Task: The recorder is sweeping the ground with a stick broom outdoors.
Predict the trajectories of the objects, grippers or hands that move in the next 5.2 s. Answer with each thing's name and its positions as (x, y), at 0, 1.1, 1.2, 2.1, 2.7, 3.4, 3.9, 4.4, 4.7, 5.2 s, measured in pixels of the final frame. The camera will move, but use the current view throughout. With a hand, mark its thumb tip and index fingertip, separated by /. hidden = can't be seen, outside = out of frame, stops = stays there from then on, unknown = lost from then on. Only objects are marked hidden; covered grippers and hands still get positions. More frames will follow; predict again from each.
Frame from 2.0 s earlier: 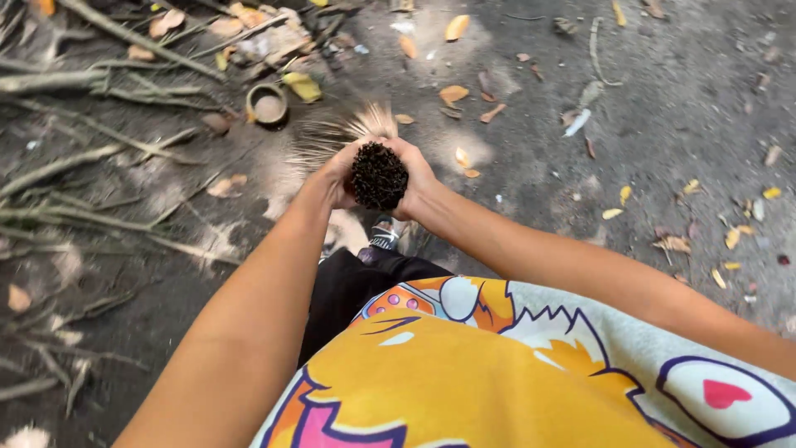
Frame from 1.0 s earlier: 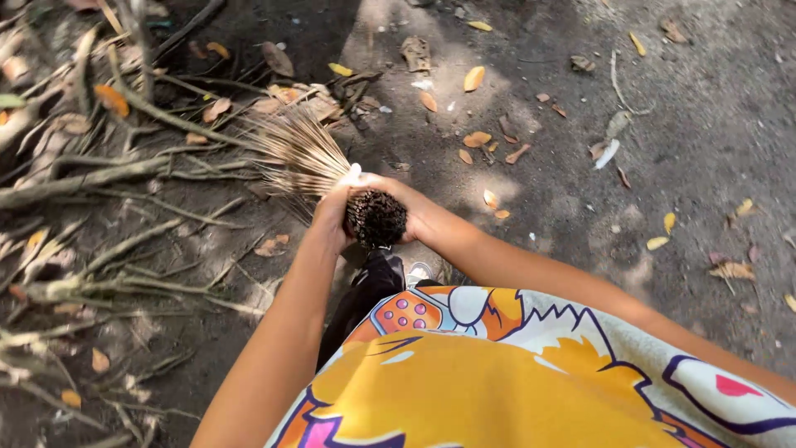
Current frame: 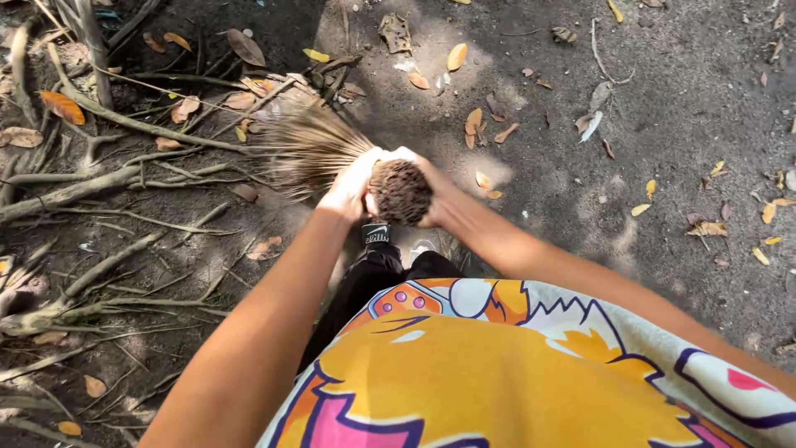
stick broom: (342, 164) (463, 201) (492, 188) (396, 231) (325, 239) (432, 217) (477, 206) (545, 150) (370, 61) outside
broad bright yellow leaf: hidden (350, 188) (374, 177) (393, 163) (459, 113) (459, 113) (459, 113) (482, 84) (475, 65) (475, 65)
narrow yellow leaf: (316, 55) (316, 55) (316, 55) (316, 55) (316, 55) (316, 55) (316, 55) (316, 55) (316, 32) outside
left hand: (387, 151)/(388, 162) (488, 181)/(495, 200) (517, 180)/(520, 199) (421, 216)/(435, 231) (378, 232)/(352, 251) (443, 229)/(443, 231) (497, 219)/(485, 238) (554, 175)/(540, 166) (411, 84)/(365, 86) (370, 3)/(363, 18)
right hand: (390, 154)/(382, 170) (511, 192)/(503, 205) (530, 191)/(523, 197) (432, 231)/(420, 247) (382, 253)/(364, 273) (437, 246)/(420, 256) (498, 229)/(479, 239) (542, 181)/(516, 186) (416, 85)/(401, 105) (368, 9)/(352, 30)

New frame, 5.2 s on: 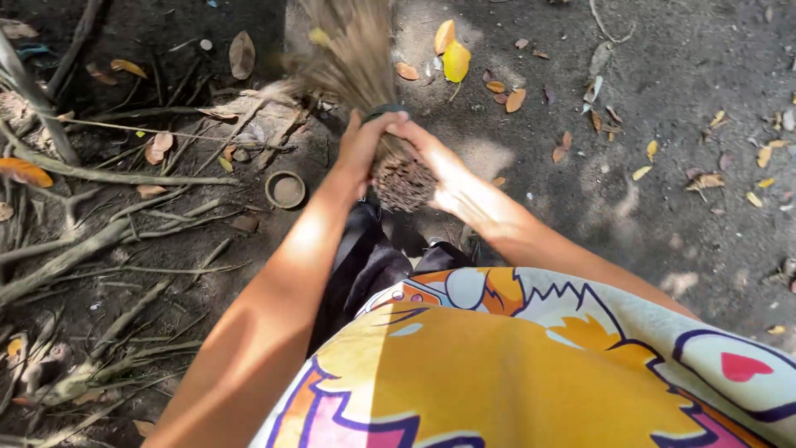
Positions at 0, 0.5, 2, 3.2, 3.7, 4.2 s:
stick broom: (371, 93) (255, 110) (541, 17) outside outside outside
large oval brown leaf: (241, 55) (241, 55) (241, 55) outside outside outside
narrow yellow leaf: (320, 37) outside stops
left hand: (395, 113)/(379, 109) (330, 106)/(282, 129) (551, 44)/(544, 63) outside outside outside
right hand: (395, 124)/(376, 140) (338, 108)/(331, 138) (551, 53)/(525, 72) outside outside outside

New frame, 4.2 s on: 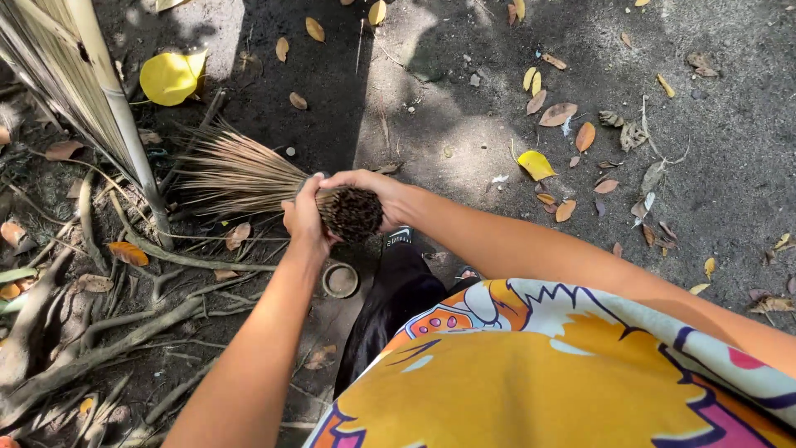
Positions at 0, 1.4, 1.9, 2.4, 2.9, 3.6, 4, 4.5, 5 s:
stick broom: (284, 189) (314, 176) (307, 184) (311, 168) (314, 259) (363, 332) (421, 318) (323, 359) (454, 352)
left hand: (317, 175)/(303, 186) (318, 192)/(327, 190) (343, 181)/(337, 187) (341, 188)/(315, 191) (345, 237)/(360, 251) (423, 332)/(388, 323) (453, 332)/(444, 331) (387, 339)/(355, 346) (489, 390)/(454, 348)
right hand: (322, 182)/(318, 207) (320, 207)/(308, 217) (352, 190)/(346, 212) (351, 200)/(343, 219) (353, 249)/(355, 270) (435, 347)/(424, 375) (453, 346)/(434, 358) (397, 362)/(384, 390) (490, 397)/(463, 410)

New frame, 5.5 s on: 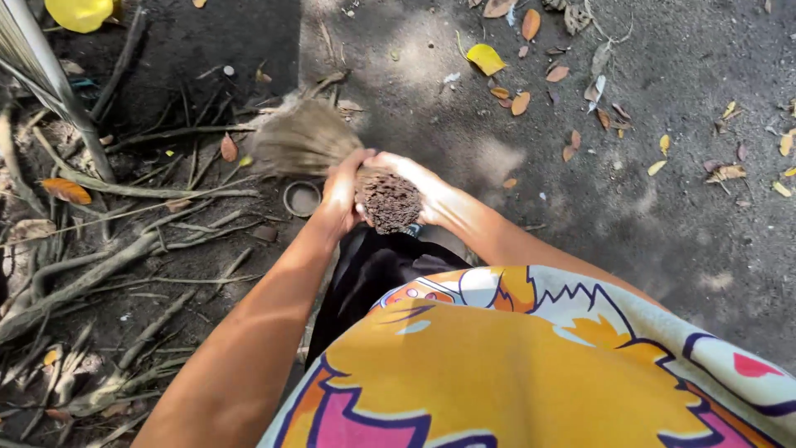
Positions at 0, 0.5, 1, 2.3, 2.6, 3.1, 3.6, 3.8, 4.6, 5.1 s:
stick broom: (333, 149) (364, 131) (391, 128) (277, 122) (286, 119) (220, 182) (247, 193) (231, 186) (276, 178) (244, 207)
left hand: (370, 148)/(369, 163) (419, 145)/(357, 147) (411, 155)/(381, 138) (312, 133)/(305, 146) (325, 142)/(307, 137) (289, 182)/(239, 210) (295, 180)/(275, 204) (300, 168)/(251, 210) (334, 178)/(303, 210) (315, 188)/(273, 229)
right hand: (371, 158)/(360, 183) (421, 156)/(405, 186) (413, 165)/(388, 189) (313, 146)/(302, 170) (329, 154)/(320, 185) (295, 190)/(293, 220) (302, 189)/(302, 224) (314, 171)/(303, 207) (337, 191)/(340, 219) (321, 198)/(330, 232)

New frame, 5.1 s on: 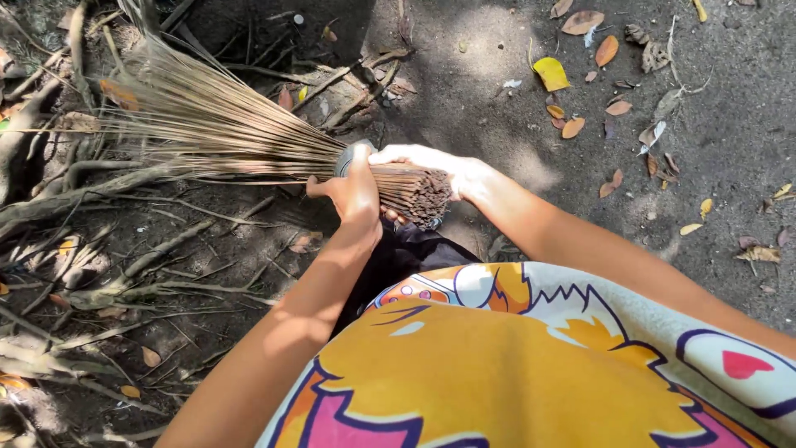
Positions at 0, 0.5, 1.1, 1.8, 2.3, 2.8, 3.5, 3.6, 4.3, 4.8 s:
stick broom: (298, 149) (370, 126) (301, 139) (347, 125) (297, 119) (297, 98) (359, 109) (353, 111) (246, 139) (296, 163)
left hand: (369, 150)/(314, 180) (389, 137)/(380, 145) (345, 144)/(319, 163) (380, 153)/(343, 151) (328, 123)/(347, 133) (320, 115)/(311, 103) (354, 124)/(365, 127) (348, 127)/(361, 128) (287, 151)/(257, 151) (326, 160)/(298, 171)
right hand: (374, 159)/(373, 195) (394, 153)/(381, 160) (349, 156)/(345, 185) (381, 171)/(365, 188) (325, 127)/(322, 145) (320, 130)/(307, 156) (352, 137)/(339, 151) (344, 142)/(330, 155) (291, 165)/(283, 194) (324, 177)/(319, 208)

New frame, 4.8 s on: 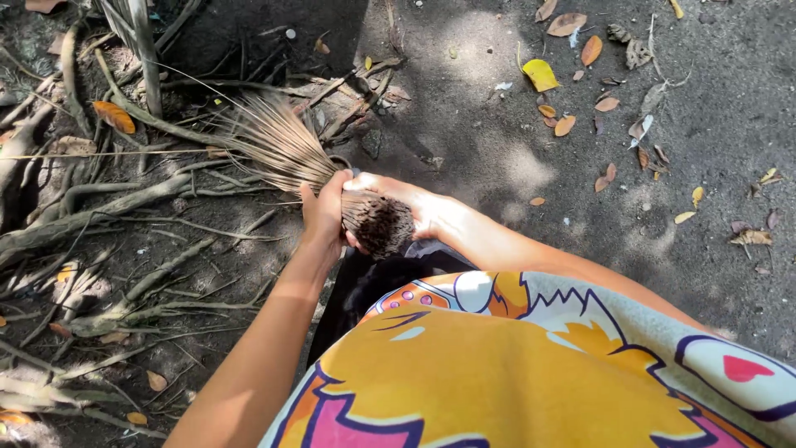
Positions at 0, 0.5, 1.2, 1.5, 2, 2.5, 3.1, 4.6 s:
stick broom: (317, 172) (348, 153) (345, 149) (295, 145) (318, 134) (361, 117) (512, 70) outside
left hand: (347, 168)/(315, 180) (374, 148)/(375, 156) (376, 144)/(364, 168) (358, 137)/(313, 172) (365, 142)/(317, 165) (400, 106)/(403, 123) (521, 89)/(515, 96) outside
right hand: (348, 184)/(344, 215) (373, 162)/(369, 173) (377, 157)/(370, 179) (368, 151)/(366, 186) (381, 151)/(369, 182) (403, 117)/(390, 134) (523, 96)/(488, 111) outside

